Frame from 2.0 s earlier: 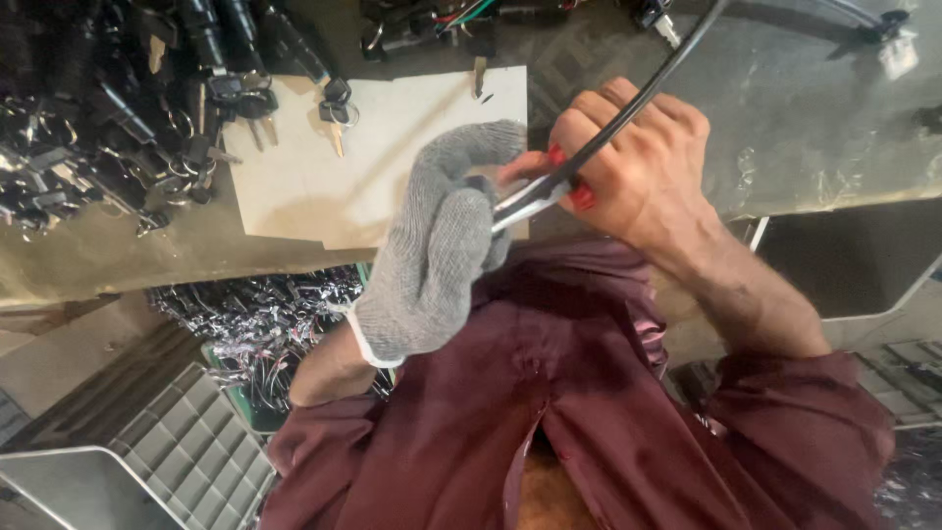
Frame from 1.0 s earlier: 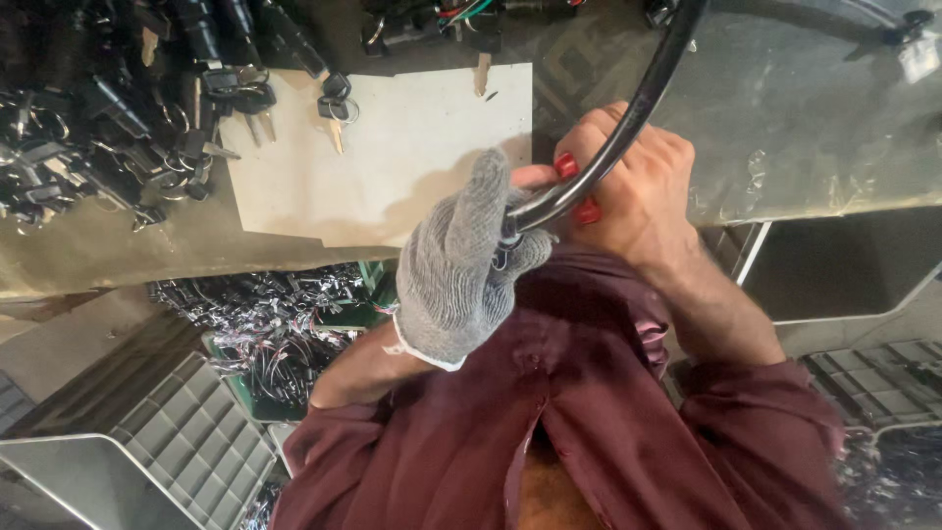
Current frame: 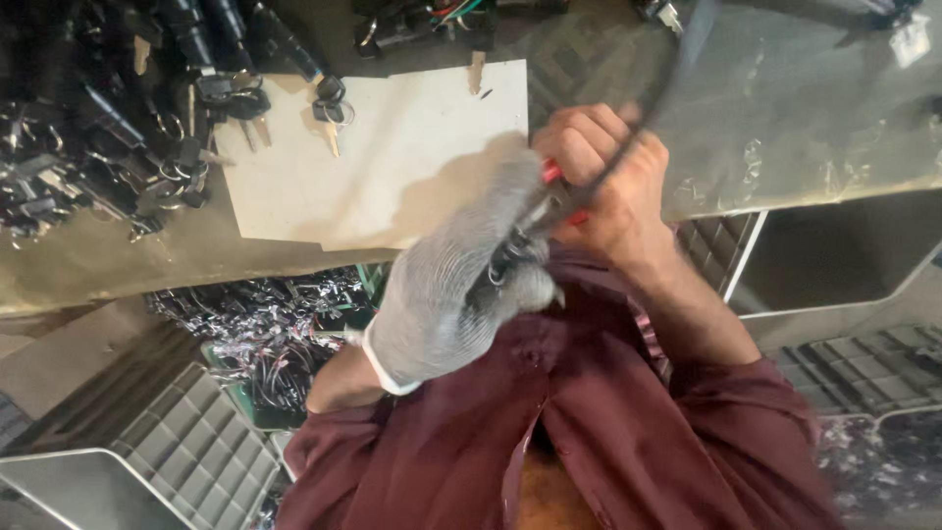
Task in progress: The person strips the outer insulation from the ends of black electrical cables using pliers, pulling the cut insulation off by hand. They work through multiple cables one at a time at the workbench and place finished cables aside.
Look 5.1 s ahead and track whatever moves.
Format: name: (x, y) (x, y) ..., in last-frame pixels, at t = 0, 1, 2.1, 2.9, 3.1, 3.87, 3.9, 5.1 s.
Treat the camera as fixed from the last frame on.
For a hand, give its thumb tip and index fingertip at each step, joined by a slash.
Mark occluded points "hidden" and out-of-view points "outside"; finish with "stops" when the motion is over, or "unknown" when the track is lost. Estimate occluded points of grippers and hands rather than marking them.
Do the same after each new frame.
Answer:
red and yellow long-nose pliers: (561, 196) (576, 111) stops
black cable with ignition switch: hidden hidden (452, 251) (686, 271) (699, 261) (346, 204) (347, 205) (403, 211)
left hand: (544, 271)/(514, 164) (389, 88)/(342, 34) (392, 195)/(431, 130) (637, 309)/(622, 252) (594, 295)/(619, 261) (540, 224)/(518, 193) (542, 222)/(519, 191) (545, 281)/(568, 233)

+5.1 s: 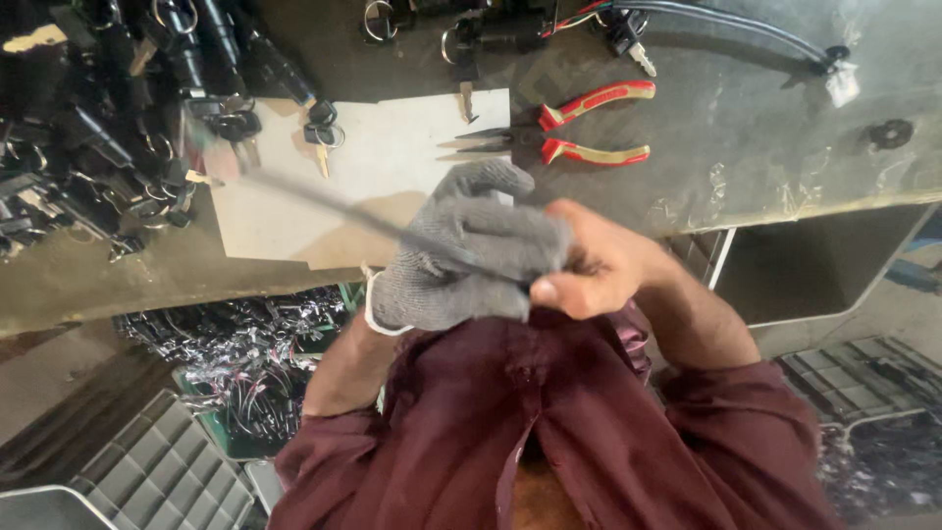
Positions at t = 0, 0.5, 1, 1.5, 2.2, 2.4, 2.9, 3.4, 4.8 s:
red and yellow long-nose pliers: (555, 134) (555, 134) (648, 148) (552, 178) (544, 197) (546, 199) (565, 210) (572, 222) hidden
black cable with ignition switch: (390, 230) (451, 73) (594, 105) (595, 117) (548, 123) (534, 127) (544, 133) (563, 140) (625, 207)
left hand: (530, 296)/(550, 249) (483, 187)/(492, 126) (495, 219)/(516, 184) (471, 253)/(468, 179) (512, 255)/(463, 166) (513, 251)/(453, 170) (517, 243)/(465, 183) (528, 259)/(474, 186) (532, 308)/(525, 206)
right hand: (536, 276)/(491, 253) (500, 225)/(535, 136) (589, 181)/(590, 135) (525, 157)/(531, 131) (528, 199)/(538, 156) (527, 204)/(545, 164) (556, 208)/(568, 183) (529, 204)/(576, 198) (498, 211)/(548, 196)

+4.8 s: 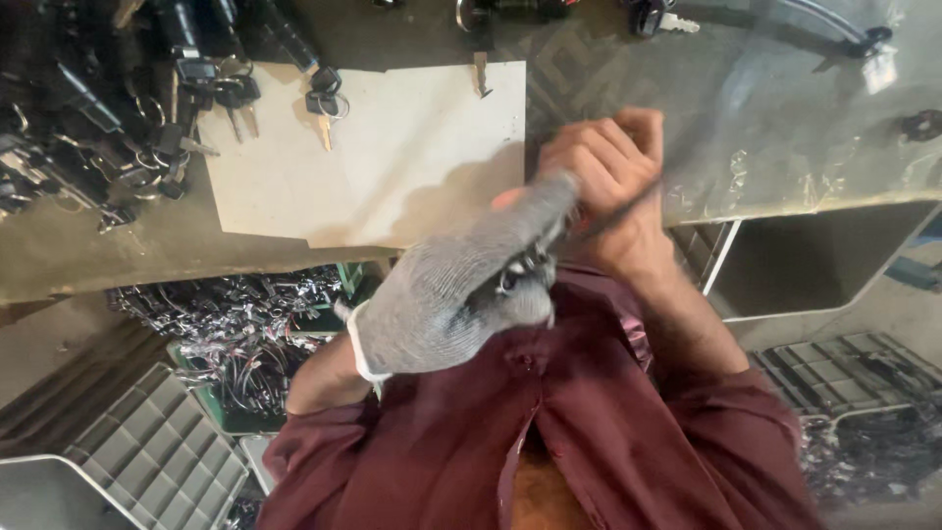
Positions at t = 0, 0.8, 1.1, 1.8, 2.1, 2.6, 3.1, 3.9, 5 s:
black cable with ignition switch: hidden hidden hidden (397, 296) (450, 243) (664, 326) (626, 285) (421, 101) (350, 227)
right hand: (505, 193)/(559, 180) (580, 51)/(607, 7) outside (465, 302)/(448, 280) (492, 243)/(514, 234) (877, 443)/(819, 461) (899, 375)/(911, 358) (522, 198)/(500, 167) (532, 227)/(538, 151)

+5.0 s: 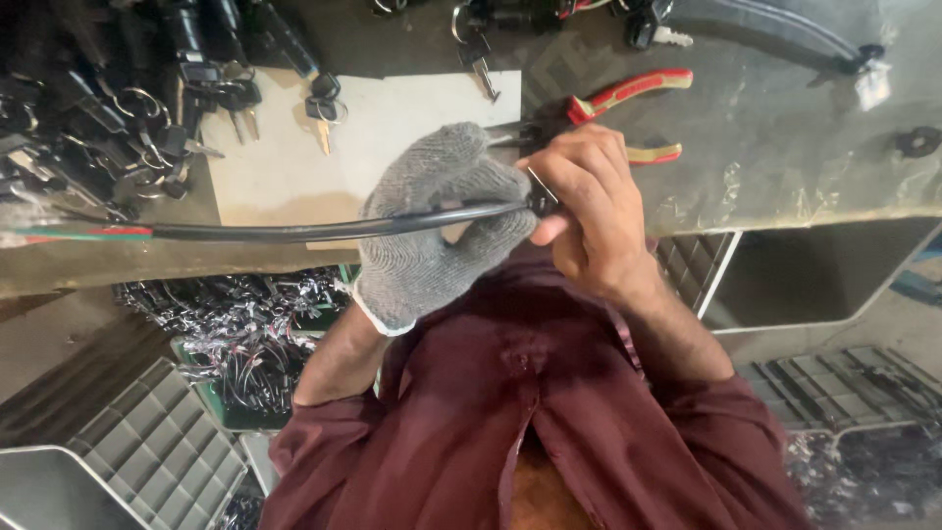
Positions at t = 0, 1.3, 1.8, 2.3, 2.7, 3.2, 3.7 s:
red and yellow long-nose pliers: (581, 118) (581, 118) (581, 118) (696, 149) (549, 188) (553, 197) (557, 200)
black cable with ignition switch: (346, 230) (484, 267) (410, 77) (528, 112) (577, 123) (553, 124) (587, 111)
left hand: (527, 218)/(512, 187) (498, 276)/(497, 254) (466, 187)/(460, 135) (492, 232)/(507, 192) (467, 231)/(476, 156) (522, 253)/(478, 159) (481, 217)/(474, 167)
right hand: (525, 234)/(534, 159) (512, 285)/(457, 236) (512, 228)/(579, 122) (587, 180)/(599, 147) (506, 179)/(544, 163) (528, 205)/(549, 161) (556, 196)/(566, 178)

